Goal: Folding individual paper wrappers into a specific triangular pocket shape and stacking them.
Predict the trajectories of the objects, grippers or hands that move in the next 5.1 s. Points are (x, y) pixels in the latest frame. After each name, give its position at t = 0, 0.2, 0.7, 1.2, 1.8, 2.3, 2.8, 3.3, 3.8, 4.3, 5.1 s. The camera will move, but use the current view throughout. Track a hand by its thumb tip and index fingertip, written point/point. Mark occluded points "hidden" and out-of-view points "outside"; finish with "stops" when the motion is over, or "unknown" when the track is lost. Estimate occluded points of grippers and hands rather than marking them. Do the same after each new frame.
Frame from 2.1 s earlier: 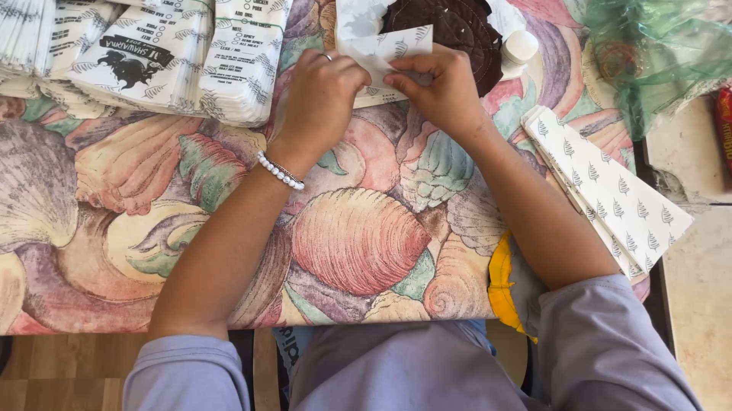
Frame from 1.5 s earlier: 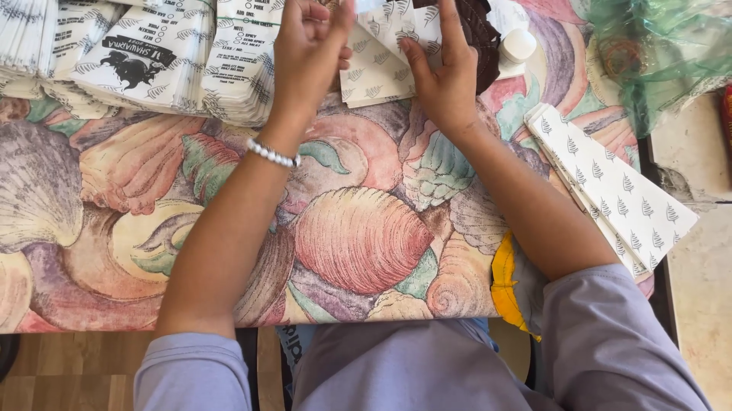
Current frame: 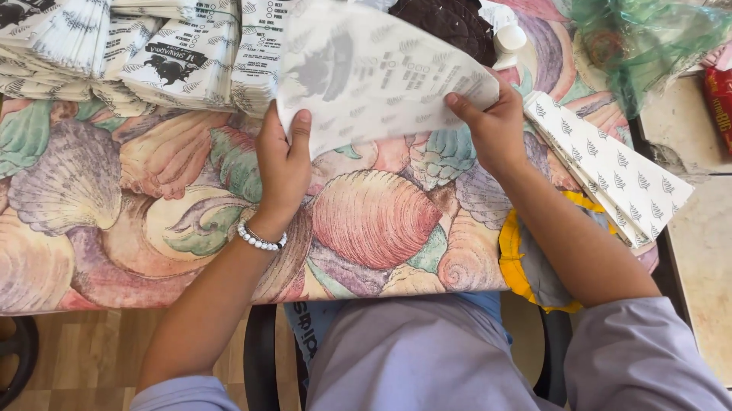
white printed paper wrapper: (377, 78) (378, 91) (378, 92) (378, 105) (389, 90) (385, 91) (371, 95) (360, 129) (375, 217) (374, 219) (368, 222)
left hand: (304, 110)/(300, 87) (318, 117)/(301, 95) (308, 104)/(308, 90) (300, 87)/(300, 103) (300, 106)/(308, 109) (304, 108)/(308, 124) (304, 115)/(314, 116) (308, 150)/(316, 170) (315, 165)/(314, 159) (300, 168)/(306, 174) (278, 179)/(278, 188)
right hand: (447, 97)/(456, 80) (444, 108)/(463, 64) (449, 106)/(465, 63) (454, 103)/(469, 68) (457, 101)/(499, 49) (457, 109)/(487, 53) (401, 47)/(401, 39) (405, 61)/(403, 75) (352, 158)/(351, 158) (358, 161)/(355, 164) (354, 171)/(342, 172)

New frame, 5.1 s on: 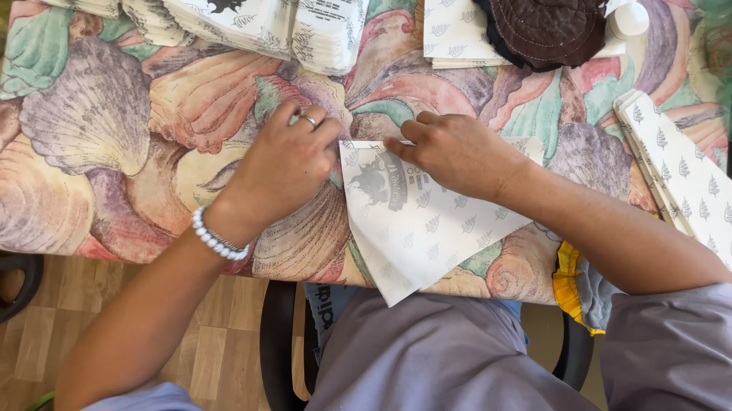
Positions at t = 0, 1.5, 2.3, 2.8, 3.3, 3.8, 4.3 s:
white printed paper wrapper: (423, 211) (437, 209) (436, 207) (432, 216) (429, 216) (439, 212) (524, 96)
left hand: (332, 149)/(327, 158) (382, 181)/(408, 144) (382, 176)/(411, 145) (386, 175)/(411, 143) (388, 171)/(411, 146) (443, 177)/(449, 134) (451, 133)/(441, 87)
right hand: (415, 150)/(400, 148) (494, 158)/(464, 147) (522, 155)/(520, 154) (431, 152)/(428, 148) (436, 154)/(432, 157) (539, 142)/(511, 140) (592, 166)/(637, 61)

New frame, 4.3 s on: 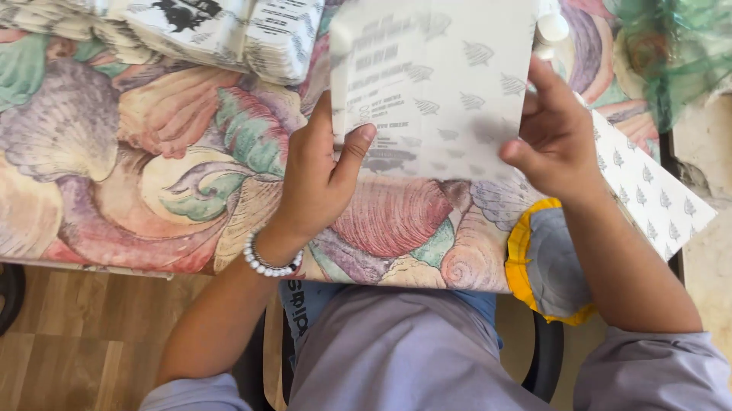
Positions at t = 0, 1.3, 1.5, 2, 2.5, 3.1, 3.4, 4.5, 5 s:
white printed paper wrapper: (432, 91) (415, 178) (415, 170) (425, 190) (424, 183) (425, 184) (425, 186) (430, 183) (431, 184)
left hand: (368, 125)/(359, 87) (341, 154)/(348, 146) (333, 160)/(346, 153) (351, 230)/(356, 217) (351, 230)/(357, 219) (355, 234)/(361, 227) (350, 230)/(358, 220) (348, 228)/(357, 221) (334, 230)/(385, 210)
right hand: (504, 152)/(525, 57) (402, 134)/(377, 89) (388, 234)/(386, 230) (388, 250)/(379, 237) (398, 220)/(392, 221) (418, 222)/(415, 221) (422, 221)/(420, 219) (405, 205)/(383, 184) (493, 140)/(486, 142)

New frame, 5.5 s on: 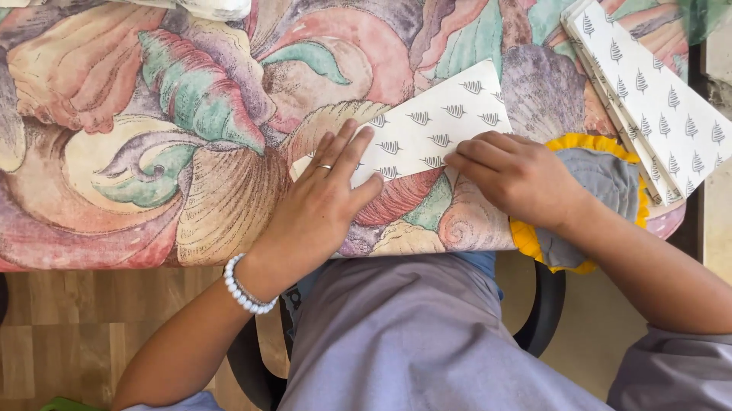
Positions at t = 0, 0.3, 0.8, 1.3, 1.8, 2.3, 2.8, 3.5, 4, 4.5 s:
white printed paper wrapper: (417, 135) (414, 129) (424, 129) (420, 139) (665, 96) (676, 114) stops
left hand: (351, 188)/(374, 185) (365, 185)/(379, 169) (357, 183)/(375, 169) (380, 133)/(371, 131) outside outside outside outside outside outside
right hand: (469, 163)/(450, 158) (449, 165)/(438, 140) (479, 66)/(489, 62) (408, 103)/(417, 103) (709, 56)/(703, 72) outside outside outside outside outside

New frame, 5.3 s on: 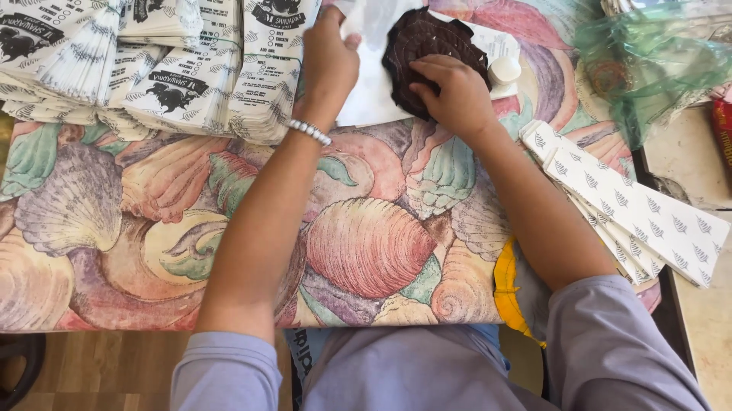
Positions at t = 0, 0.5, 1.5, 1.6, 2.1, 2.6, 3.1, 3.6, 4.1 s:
white printed paper wrapper: (372, 40) (309, 110) (359, 157) (360, 150) (359, 148) (340, 165) (333, 163) (353, 260) (353, 253)
left hand: (355, 37)/(345, 21) (224, 112)/(229, 97) (276, 165)/(281, 154) (281, 165)/(281, 151) (283, 169)/(281, 154) (285, 172)/(287, 152) (284, 175)/(288, 160) (312, 204)/(306, 177) (309, 193)/(307, 200)
right hand: (414, 84)/(411, 64) (435, 95)/(447, 17) (445, 140)/(483, 84) (440, 145)/(475, 88) (439, 148)/(466, 96) (391, 126)/(395, 103) (388, 105)/(388, 115) (352, 185)/(352, 191) (351, 192)/(356, 192)

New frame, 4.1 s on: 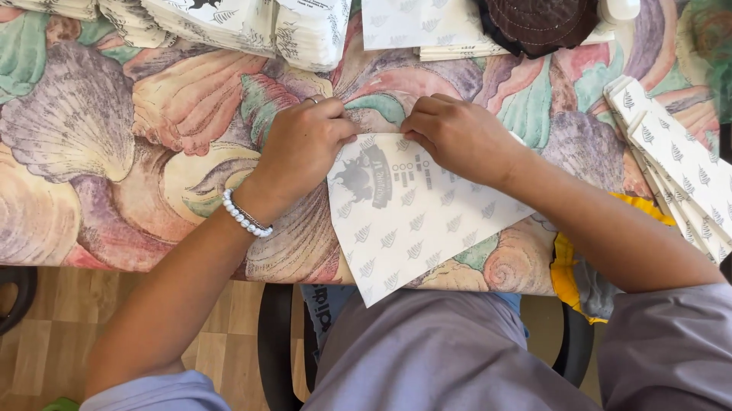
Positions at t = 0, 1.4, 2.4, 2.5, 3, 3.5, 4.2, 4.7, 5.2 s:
white printed paper wrapper: (414, 205) (413, 215) (425, 209) (424, 207) (425, 204) (423, 209) (413, 212) (417, 205) (549, 68)
left hand: (357, 132)/(352, 140) (357, 158)/(377, 137) (358, 170)/(390, 139) (359, 171)/(391, 138) (358, 172)/(392, 140) (361, 170)/(391, 136) (365, 165)/(397, 140) (411, 167)/(404, 137) (450, 131)/(447, 88)
right hand: (408, 135)/(413, 136) (417, 141)/(391, 146) (485, 152)/(454, 145) (481, 154)/(445, 143) (492, 153)/(480, 150) (479, 144)/(449, 133) (449, 154)/(440, 154) (507, 147)/(495, 144) (590, 123)/(578, 86)

